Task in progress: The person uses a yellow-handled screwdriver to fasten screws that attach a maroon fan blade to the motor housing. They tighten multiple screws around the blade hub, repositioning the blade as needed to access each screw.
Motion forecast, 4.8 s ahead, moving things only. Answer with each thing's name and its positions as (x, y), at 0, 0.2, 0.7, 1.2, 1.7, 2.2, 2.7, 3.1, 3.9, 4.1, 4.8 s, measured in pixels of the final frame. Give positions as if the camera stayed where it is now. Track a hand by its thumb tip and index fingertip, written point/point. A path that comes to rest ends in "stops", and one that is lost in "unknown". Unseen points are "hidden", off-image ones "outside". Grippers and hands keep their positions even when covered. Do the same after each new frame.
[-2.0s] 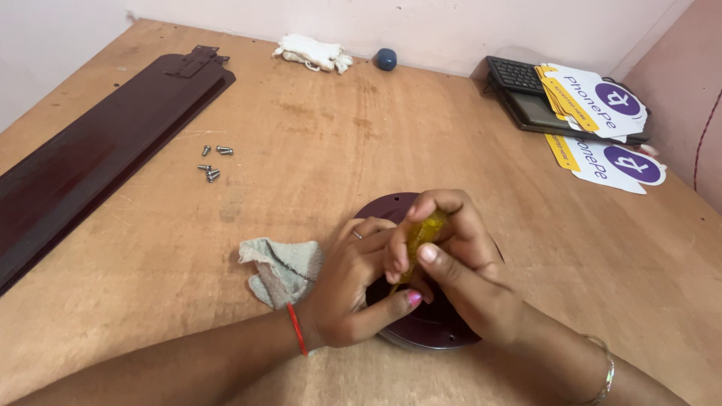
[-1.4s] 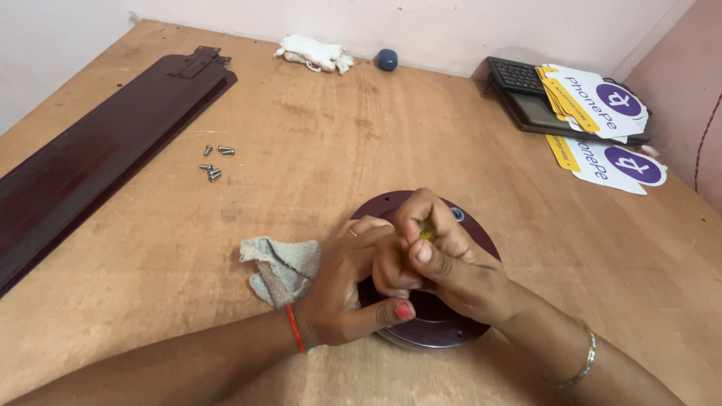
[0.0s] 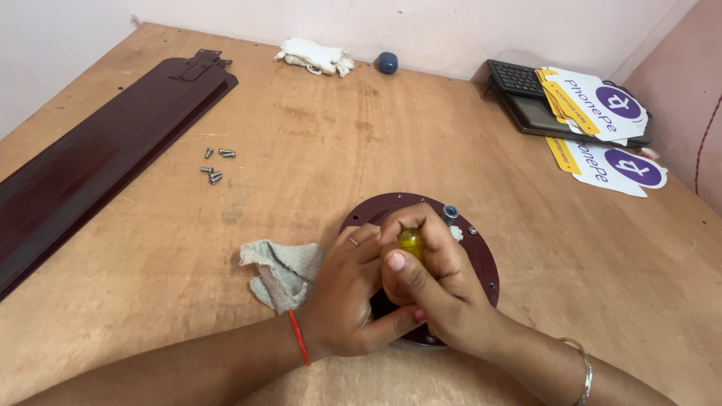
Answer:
yellow-handled screwdriver: (411, 244) (408, 264) (386, 338) (409, 301) (410, 302) (411, 304) (412, 304) (414, 304) (409, 302) (411, 301) (411, 323)
maroon fan blade: (97, 161) (97, 161) (97, 161) (97, 161) (84, 169) (84, 170) (88, 174) (92, 170) (103, 150) (131, 226) (145, 340)
left hand: (426, 316)/(418, 268) (413, 324)/(419, 280) (391, 344)/(410, 294) (290, 152)/(298, 139) (163, 144)/(130, 128) (151, 146)/(142, 119) (169, 143)/(180, 107) (172, 146)/(171, 121) (118, 156)/(133, 110) (76, 293)/(93, 247) outside/(80, 392)
right hand: (396, 255)/(385, 241) (386, 283)/(378, 253) (400, 345)/(382, 305) (414, 293)/(392, 253) (416, 294)/(395, 257) (416, 293)/(396, 259) (416, 295)/(395, 262) (419, 296)/(395, 261) (412, 292)/(395, 261) (414, 291)/(395, 260) (405, 313)/(372, 285)

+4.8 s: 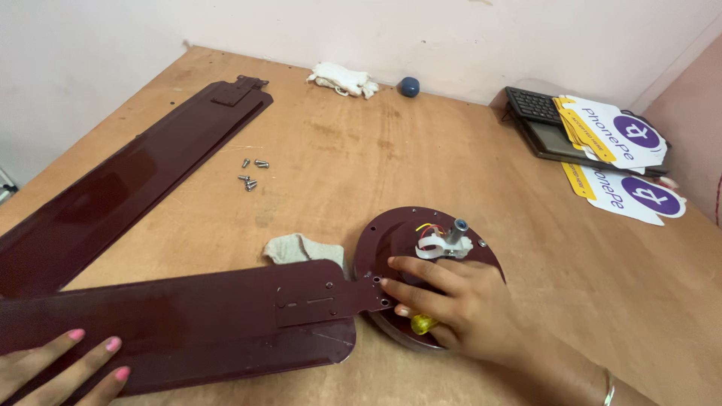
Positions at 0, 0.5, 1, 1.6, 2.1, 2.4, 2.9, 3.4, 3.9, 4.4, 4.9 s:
yellow-handled screwdriver: (423, 324) (428, 324) (425, 324) (418, 321) (416, 319) (431, 324) (405, 272) (395, 282) (377, 261) (374, 271) (368, 256)
maroon fan blade: (175, 330) (185, 323) (187, 315) (202, 302) (191, 306) (176, 294) (176, 294) (181, 312) (180, 296) stops
small silver screw: hidden hidden hidden hidden (360, 178) (417, 258) hidden hidden hidden hidden hidden
left hand: (95, 397)/(118, 371) (191, 319)/(189, 276) (261, 165)/(258, 144) (263, 170)/(265, 174) (352, 188)/(356, 176) (412, 263)/(412, 255) (394, 251)/(388, 247) (322, 267)/(285, 270) (321, 237)/(309, 253) (321, 238)/(314, 254) (320, 241)/(315, 259)
right hand: (418, 315)/(389, 286) (406, 315)/(385, 295) (420, 320)/(387, 290) (419, 315)/(383, 282) (417, 314)/(385, 282) (408, 296)/(422, 276) (409, 279)/(395, 238) (409, 278)/(381, 258) (389, 270)/(367, 250) (382, 271)/(359, 251) (372, 259)/(356, 244)

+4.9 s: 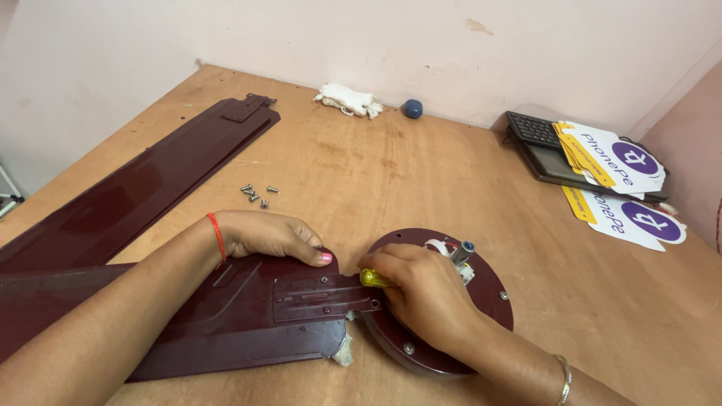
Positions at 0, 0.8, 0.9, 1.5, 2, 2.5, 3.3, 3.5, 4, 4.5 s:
yellow-handled screwdriver: (376, 279) (372, 288) (373, 289) (376, 267) (375, 273) (378, 271) (383, 278) (381, 274) (384, 279) (394, 209)
maroon fan blade: (190, 321) (175, 318) (178, 325) (172, 307) (170, 285) (169, 282) (162, 285) (163, 286) (168, 292) (166, 296)
left hand: (327, 262)/(322, 279) (291, 377)/(319, 274) (296, 354)/(320, 275) (282, 318)/(315, 271) (276, 307)/(298, 268) (277, 309)/(307, 263) (279, 315)/(308, 270) (278, 318)/(320, 268) (288, 333)/(345, 281) (290, 339)/(341, 285)
right hand: (380, 282)/(364, 266) (390, 291)/(362, 272) (388, 294)/(361, 274) (387, 275)/(366, 262) (393, 282)/(365, 263) (391, 276)/(368, 256) (390, 288)/(375, 276) (388, 284)/(373, 271) (388, 286)/(366, 266) (385, 225)/(389, 198)

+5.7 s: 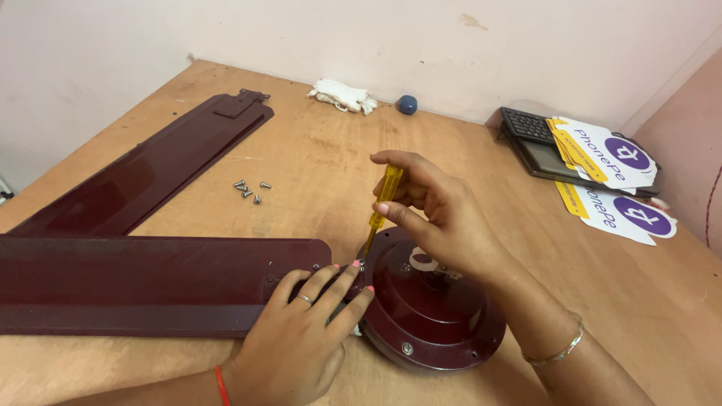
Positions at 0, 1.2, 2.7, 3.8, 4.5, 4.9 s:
right hand: (382, 208)/(376, 161) (380, 210)/(376, 180) (388, 207)/(375, 164) (384, 208)/(372, 166) stops

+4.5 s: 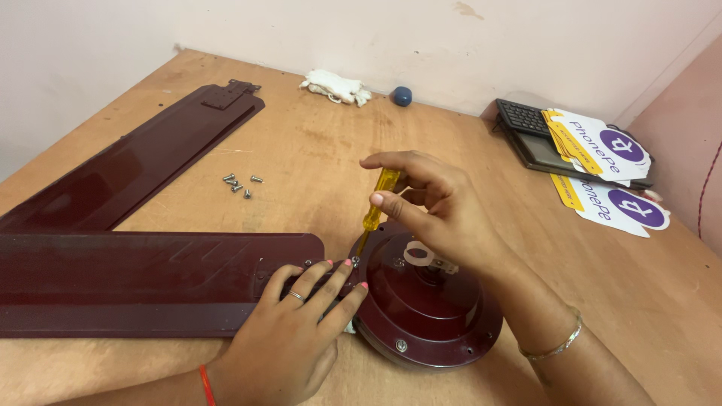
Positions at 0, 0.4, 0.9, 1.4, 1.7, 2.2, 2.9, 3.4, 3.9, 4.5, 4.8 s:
left hand: (332, 342)/(357, 283) (331, 341)/(357, 284) (331, 339)/(357, 283) (333, 339)/(357, 283) (333, 340)/(357, 284) (332, 343)/(357, 284) (323, 342)/(357, 286) (326, 341)/(357, 286) (313, 335)/(361, 283) stops

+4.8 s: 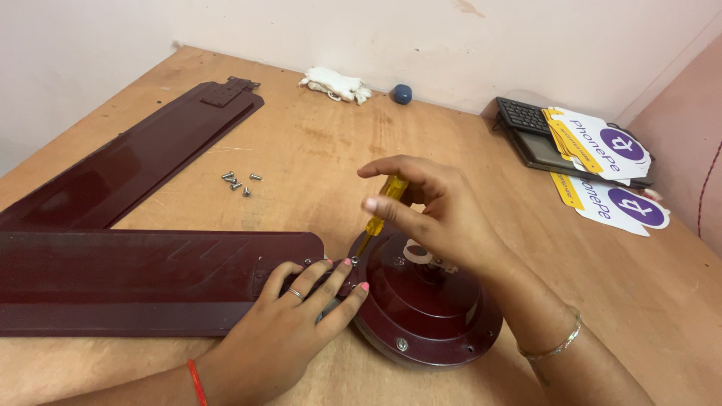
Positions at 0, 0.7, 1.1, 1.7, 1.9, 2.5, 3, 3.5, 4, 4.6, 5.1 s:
right hand: (368, 206)/(362, 174) (377, 203)/(363, 174) (374, 197)/(368, 180) (378, 195)/(370, 168) (378, 193)/(366, 171) (376, 196)/(367, 174) (376, 195)/(372, 175) (377, 193)/(366, 170) (375, 201)/(362, 164) (378, 201)/(364, 159) (385, 200)/(362, 152)

